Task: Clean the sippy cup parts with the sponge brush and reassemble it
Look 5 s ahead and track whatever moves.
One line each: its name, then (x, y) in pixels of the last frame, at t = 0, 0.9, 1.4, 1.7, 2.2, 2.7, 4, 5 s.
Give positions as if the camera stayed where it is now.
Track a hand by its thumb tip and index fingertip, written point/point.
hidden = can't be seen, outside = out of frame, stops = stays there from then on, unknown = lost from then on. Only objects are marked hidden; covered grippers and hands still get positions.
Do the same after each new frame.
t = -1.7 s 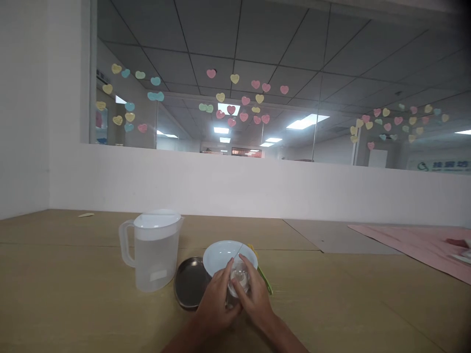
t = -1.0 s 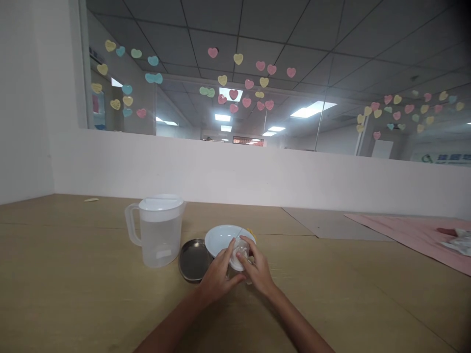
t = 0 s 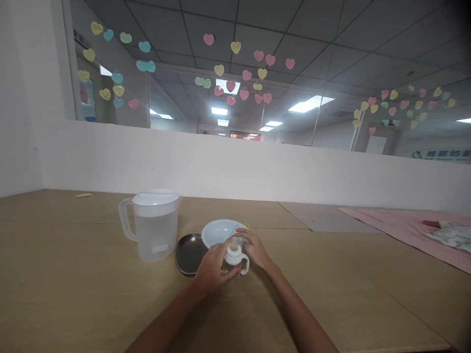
white screw collar: (234, 253) (234, 251) (234, 250) (236, 248) (241, 234) (258, 223) (245, 236) (241, 229)
clear silicone nipple: (234, 246) (234, 243) (235, 243) (238, 241) (246, 227) (267, 223) (253, 232) (246, 229)
straw with white weighted ball: hidden hidden (229, 274) (232, 276) (233, 249) hidden hidden hidden
left hand: (239, 269)/(235, 240) (240, 270)/(229, 232) (241, 270)/(231, 233) (240, 270)/(231, 234) (240, 269)/(232, 235) (240, 269)/(232, 235) (227, 249)/(236, 246) (233, 259)/(235, 242)
right hand: (246, 245)/(233, 238) (228, 256)/(227, 248) (242, 236)/(235, 230) (243, 241)/(236, 231) (243, 239)/(241, 226) (259, 226)/(262, 220) (244, 231)/(247, 231) (242, 235)/(244, 224)

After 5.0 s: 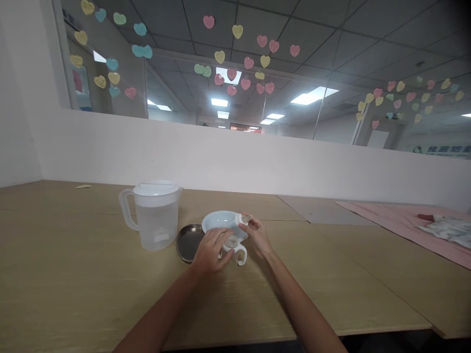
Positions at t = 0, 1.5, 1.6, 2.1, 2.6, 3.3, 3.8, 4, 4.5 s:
translucent lidded pitcher: (157, 215) (157, 215) (157, 215) (157, 215) (154, 212) (181, 210) (183, 208) (183, 209) (199, 209)
left hand: (232, 248)/(234, 232) (216, 227)/(210, 219) (218, 231)/(213, 225) (176, 217)/(176, 209) (175, 212)/(133, 211) (193, 223)/(169, 203) (194, 223)/(176, 203) (195, 224)/(178, 203) (200, 228)/(184, 203)
right hand: (241, 225)/(242, 215) (240, 230)/(241, 221) (239, 231)/(241, 224) (246, 228)/(243, 229) (247, 228)/(244, 228) (248, 227)/(244, 229) (238, 235)/(231, 239) stops

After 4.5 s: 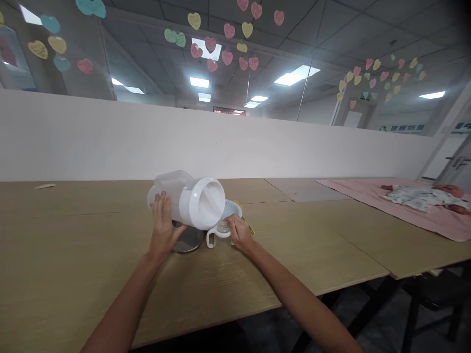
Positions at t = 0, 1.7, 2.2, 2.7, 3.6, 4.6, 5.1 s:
translucent lidded pitcher: (187, 201) (139, 206) stops
yellow sponge brush with green handle: (247, 221) (247, 221) (247, 221) (247, 221) hidden (224, 184) (229, 184)
left hand: (190, 220)/(169, 196) (159, 208)/(115, 211) (158, 210)/(115, 212) (162, 213)/(139, 206) (204, 219)/(204, 219) (211, 189)/(189, 173) (212, 191)/(185, 171)

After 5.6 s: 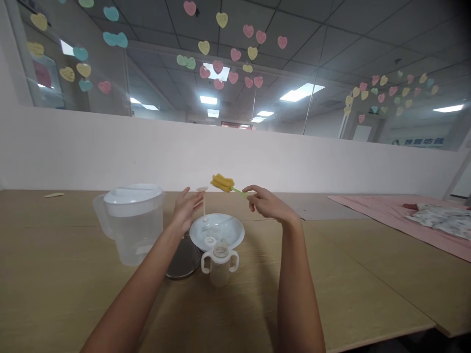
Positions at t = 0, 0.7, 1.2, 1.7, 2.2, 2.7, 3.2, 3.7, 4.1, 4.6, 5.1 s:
clear dome cap: hidden hidden hidden hidden hidden (218, 209) (213, 208) (199, 220) (188, 230) (175, 241) (175, 241)
clear silicone nipple: hidden hidden hidden hidden hidden hidden hidden hidden hidden (220, 218) (213, 210)
straw with white weighted ball: (204, 204) (199, 203) (187, 218) (174, 246) (183, 258) stops
yellow sponge brush with green handle: (235, 190) (227, 194) (240, 207) (243, 208) (241, 222) (233, 208) (229, 208) (235, 214) (241, 214) (244, 215) (233, 214)
left hand: (203, 194)/(190, 187) (197, 188)/(194, 183) (196, 201)/(190, 188) (184, 232)/(188, 222) (202, 226)/(203, 224) (216, 216)/(219, 204) (211, 203)/(211, 210) (182, 240)/(188, 230) (205, 226)/(211, 222) (218, 234)/(222, 230) (210, 209)/(209, 206)
right hand: (250, 198)/(244, 196) (243, 201)/(233, 197) (253, 212)/(246, 209) (254, 213)/(250, 210) (251, 225)/(255, 226) (246, 209)/(244, 210) (246, 210)/(246, 209) (247, 214)/(246, 212) (251, 213)/(249, 212) (255, 215)/(255, 216) (248, 215)/(245, 214)

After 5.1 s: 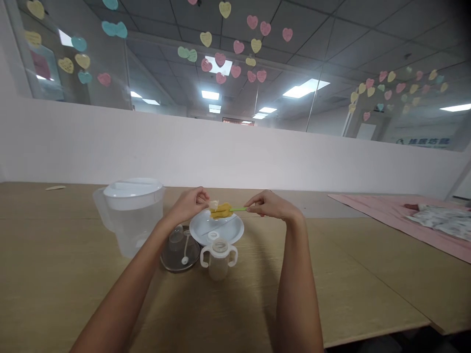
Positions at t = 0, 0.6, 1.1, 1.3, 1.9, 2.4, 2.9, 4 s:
clear sippy cup with white handles: (219, 260) (219, 260) (219, 260) (219, 260) (219, 260) (219, 260) (219, 260) (223, 217)
white screw collar: (213, 235) (213, 235) (214, 235) (222, 218) (213, 183) (204, 186) (170, 245) (172, 250)
clear silicone nipple: (213, 205) (170, 249) (170, 249) (170, 249) (170, 249) (170, 249) hidden hidden
yellow sponge brush with green handle: (233, 210) (240, 222) (239, 219) (241, 206) (241, 191) (238, 190) (243, 201) (251, 176)
left hand: (210, 204)/(209, 201) (183, 239)/(185, 231) (216, 240)/(217, 242) (222, 220)/(225, 220) (211, 183)/(214, 189) (201, 183)/(202, 191) (181, 244)/(181, 234) (234, 219)/(230, 204)
right hand: (248, 211)/(246, 210) (249, 220)/(251, 222) (252, 217)/(254, 220) (257, 208)/(257, 210) (260, 196)/(259, 198) (257, 195)/(256, 198) (258, 202)/(259, 206) (267, 182)/(271, 182)

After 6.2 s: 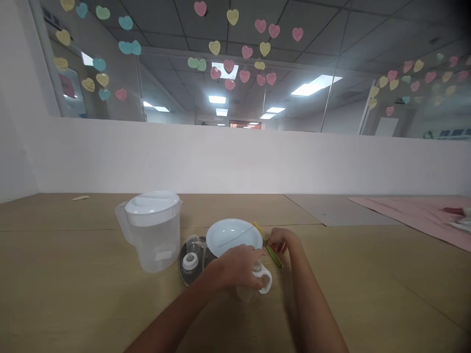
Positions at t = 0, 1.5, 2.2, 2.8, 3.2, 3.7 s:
straw with white weighted ball: (204, 255) hidden (230, 214) (230, 214) (230, 216) (231, 218)
yellow sponge brush with green handle: (269, 248) hidden (258, 245) stops
thin wire straw brush: (237, 237) (233, 219) (257, 194) (251, 196) (250, 196) (255, 197)
left hand: (265, 289)/(269, 259) (203, 235)/(204, 236) (233, 213)/(224, 222) (230, 215)/(232, 217) (232, 214)/(235, 217) (232, 214)/(236, 219)
right hand: (266, 244)/(272, 246) (229, 214)/(229, 222) (263, 186)/(257, 196) (256, 188)/(252, 195) (253, 188)/(250, 199) (260, 190)/(255, 198)

